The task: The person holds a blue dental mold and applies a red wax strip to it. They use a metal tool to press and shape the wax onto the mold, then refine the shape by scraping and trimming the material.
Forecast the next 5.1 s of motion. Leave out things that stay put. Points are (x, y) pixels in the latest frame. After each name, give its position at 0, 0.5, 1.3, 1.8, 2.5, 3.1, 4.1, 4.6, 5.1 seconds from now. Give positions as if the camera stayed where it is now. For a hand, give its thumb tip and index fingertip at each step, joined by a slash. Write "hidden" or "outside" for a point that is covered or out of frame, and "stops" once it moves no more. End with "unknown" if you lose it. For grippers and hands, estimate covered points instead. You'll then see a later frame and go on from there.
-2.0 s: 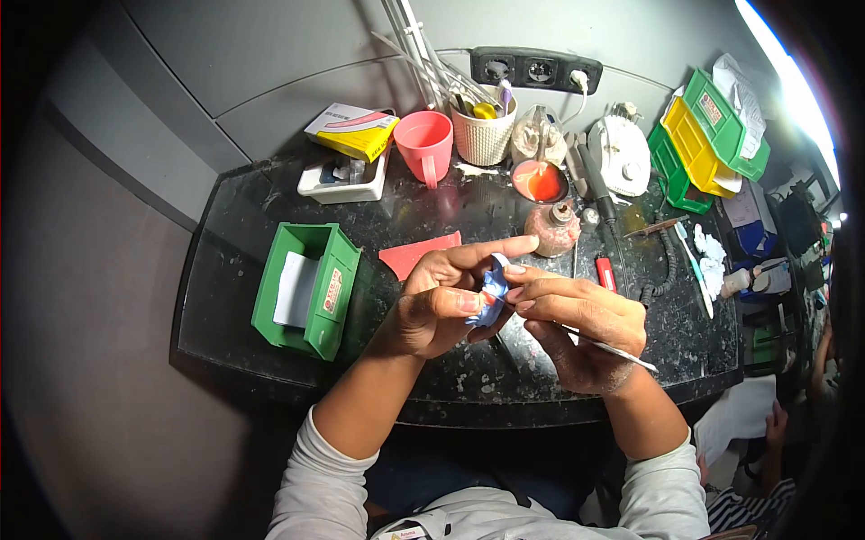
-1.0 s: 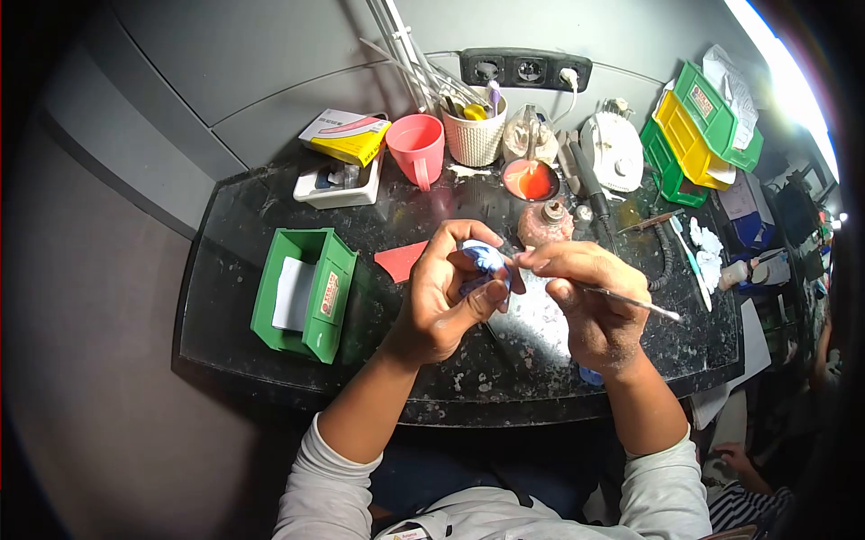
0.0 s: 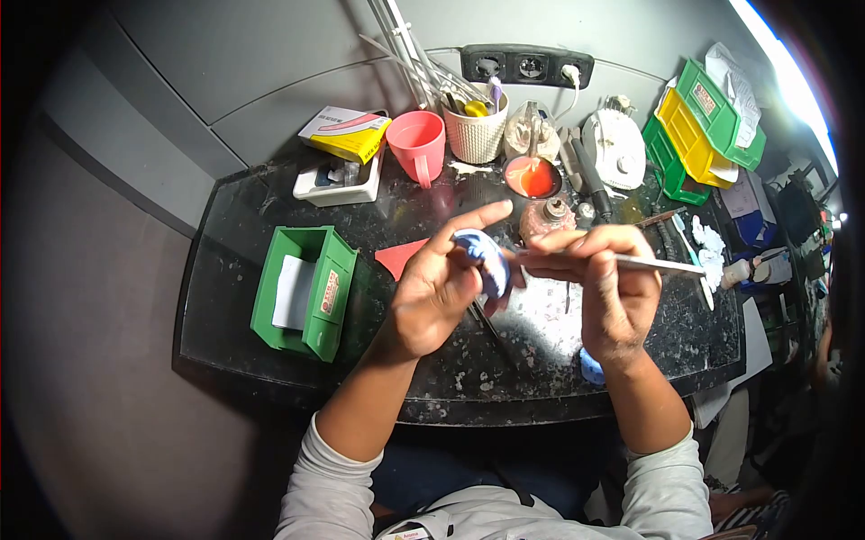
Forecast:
blue dental mold: (487, 262) (495, 266) (489, 287) (490, 290) (473, 299) (461, 313) (460, 312) (479, 286) (482, 288)
metal wax carving tool: (608, 261) (592, 278) (572, 332) (570, 342) (581, 332) (571, 311) (571, 289) (632, 258) (564, 329)
left hand: (475, 277)/(500, 209) (494, 274)/(512, 215) (469, 271)/(501, 248) (469, 275)/(502, 257) (466, 274)/(496, 240) (470, 279)/(491, 243) (466, 278)/(486, 259) (465, 268)/(489, 245) (463, 267)/(491, 243)
right hand: (599, 250)/(578, 243) (553, 262)/(541, 241) (518, 303)/(520, 283) (516, 306)/(517, 292) (524, 302)/(526, 291) (514, 300)/(514, 289) (524, 293)/(514, 291) (604, 277)/(595, 263) (512, 306)/(513, 282)

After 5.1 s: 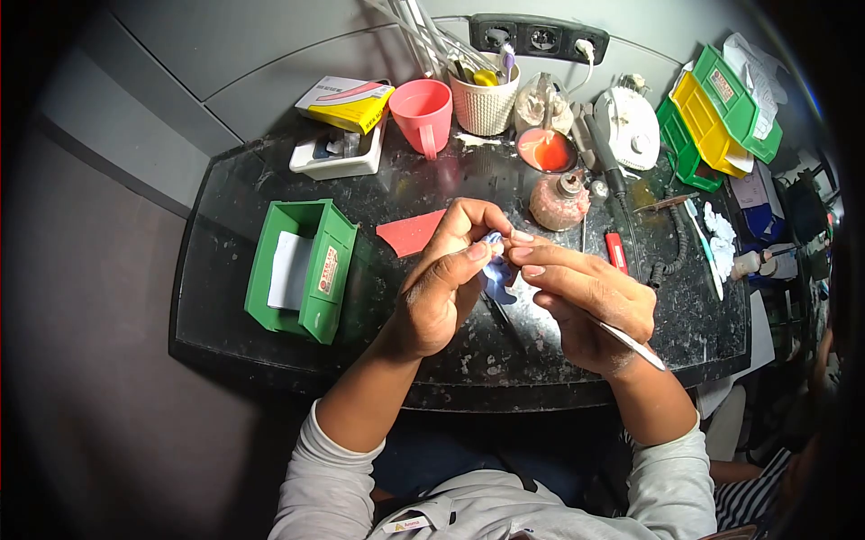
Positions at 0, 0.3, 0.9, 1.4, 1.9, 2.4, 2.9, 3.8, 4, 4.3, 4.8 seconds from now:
blue dental mold: (496, 267) (497, 267) (502, 259) (510, 239) (515, 239) (517, 235) (516, 236) (498, 252) (494, 260) stops
metal wax carving tool: (587, 316) (588, 311) (635, 273) (584, 321) (562, 339) (558, 337) (558, 338) (604, 284) stops
left hand: (476, 244)/(506, 218) (474, 247)/(504, 218) (488, 249)/(506, 218) (526, 265)/(485, 237) (528, 282)/(480, 247) (512, 260)/(480, 235) (519, 267)/(475, 238) (507, 259)/(479, 222) (508, 265)/(481, 224) stops
right hand: (530, 288)/(533, 262) (530, 284)/(531, 259) (596, 244)/(593, 225) (539, 278)/(548, 253) (523, 298)/(531, 269) (523, 298)/(532, 268) (529, 292)/(532, 269) (549, 259)/(558, 235) (543, 266)/(546, 251) stops

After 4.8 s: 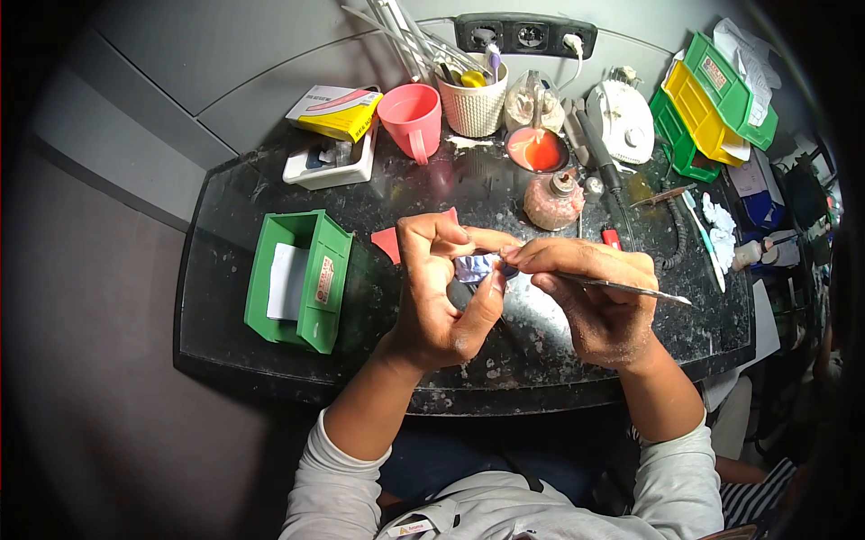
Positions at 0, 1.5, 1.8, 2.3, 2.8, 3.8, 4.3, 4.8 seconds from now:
blue dental mold: (482, 267) (500, 275) (505, 286) (501, 264) (508, 245) (507, 249) (496, 252) (495, 252)
metal wax carving tool: (595, 282) (621, 244) (602, 286) (628, 269) (578, 333) stops
left hand: (498, 276)/(464, 233) (496, 278)/(462, 231) (486, 283)/(467, 219) (500, 276)/(486, 220) (516, 265)/(512, 206) (517, 267)/(509, 208) (504, 261)/(506, 213) (500, 258)/(509, 219)
right hand: (535, 273)/(532, 258) (565, 248)/(554, 238) (553, 276)/(532, 256) (572, 253)/(560, 233) (525, 294)/(531, 268) (536, 281)/(534, 266) (526, 287)/(534, 264) (532, 287)/(533, 268)

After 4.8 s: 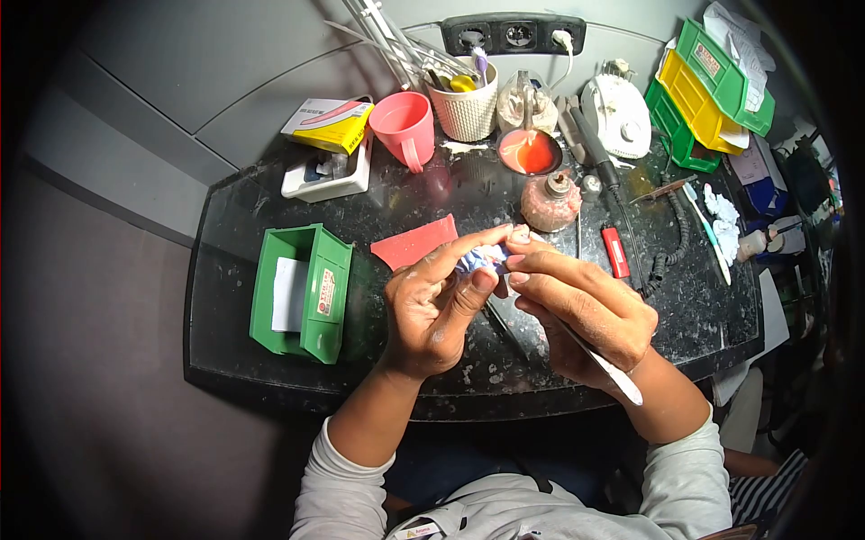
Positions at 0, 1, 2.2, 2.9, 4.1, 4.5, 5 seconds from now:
blue dental mold: (485, 261) (492, 265) (500, 262) (489, 243) (476, 254) (484, 266) (473, 253)
metal wax carving tool: (570, 335) (576, 327) (588, 294) (559, 290) (591, 287) (562, 292) (582, 277)
left hand: (490, 267)/(499, 226) (495, 271)/(500, 226) (503, 283)/(484, 244) (496, 256)/(489, 222) (408, 202)/(511, 231) (439, 221)/(510, 228) (477, 251)/(481, 224)
right hand: (525, 294)/(523, 276) (530, 282)/(530, 266) (542, 257)/(542, 214) (523, 271)/(524, 230) (539, 256)/(529, 227) (515, 271)/(516, 245) (540, 241)/(532, 212)

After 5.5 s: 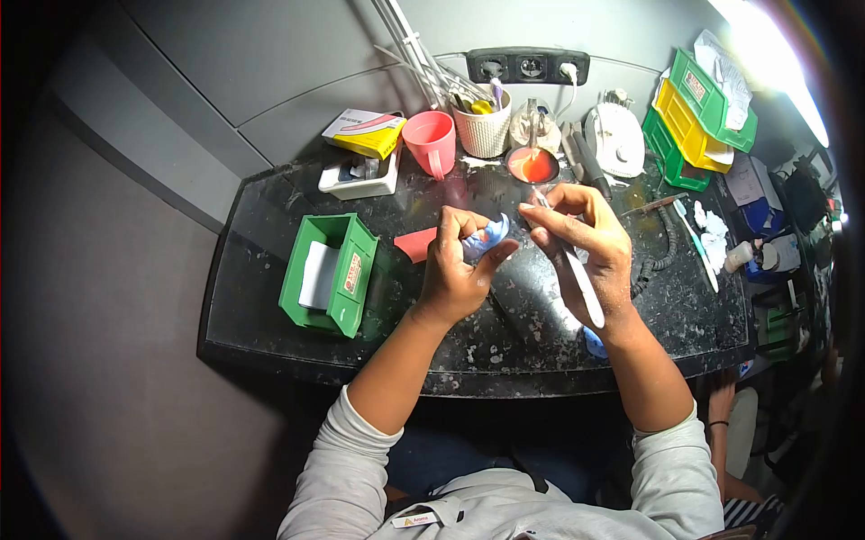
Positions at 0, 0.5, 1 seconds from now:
metal wax carving tool: (569, 256) (558, 286) (548, 312)
left hand: (517, 243)/(476, 226) (510, 256)/(482, 229) (507, 267)/(477, 246)
right hand: (532, 236)/(527, 204) (518, 259)/(518, 238) (509, 275)/(511, 255)

